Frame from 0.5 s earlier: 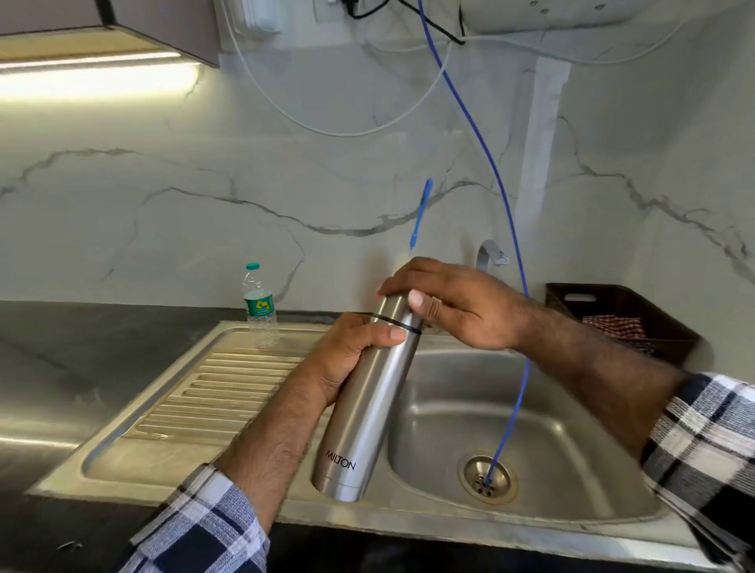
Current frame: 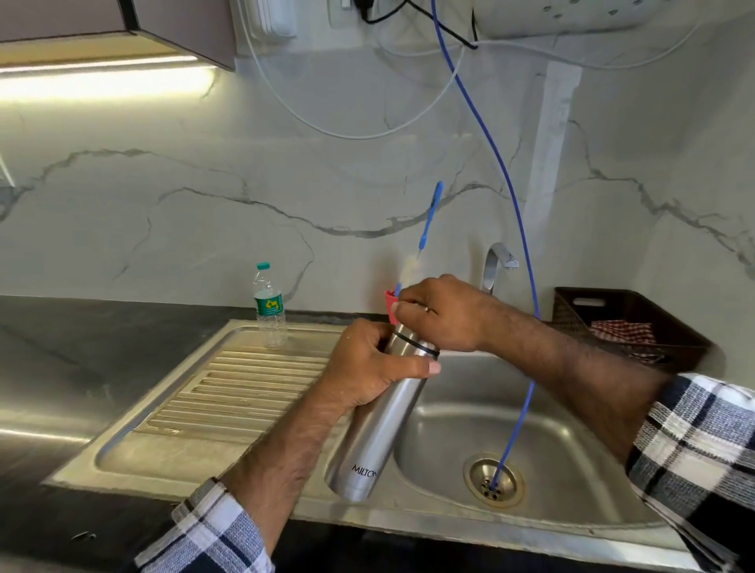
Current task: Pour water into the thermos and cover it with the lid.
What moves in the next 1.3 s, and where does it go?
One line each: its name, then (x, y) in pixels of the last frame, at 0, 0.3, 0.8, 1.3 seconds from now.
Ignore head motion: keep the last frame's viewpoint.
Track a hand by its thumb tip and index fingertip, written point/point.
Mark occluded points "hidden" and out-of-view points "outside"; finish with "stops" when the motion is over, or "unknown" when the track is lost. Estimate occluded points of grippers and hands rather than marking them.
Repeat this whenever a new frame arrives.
stainless steel thermos with lid: (383, 408) (383, 358) (358, 312) (342, 301)
left hand: (435, 366)/(421, 356) (405, 350)/(381, 299) (347, 361)/(329, 335) (342, 335)/(330, 323)
right hand: (398, 304)/(420, 326) (370, 266)/(397, 273) (343, 241)/(362, 243) (323, 238)/(340, 237)

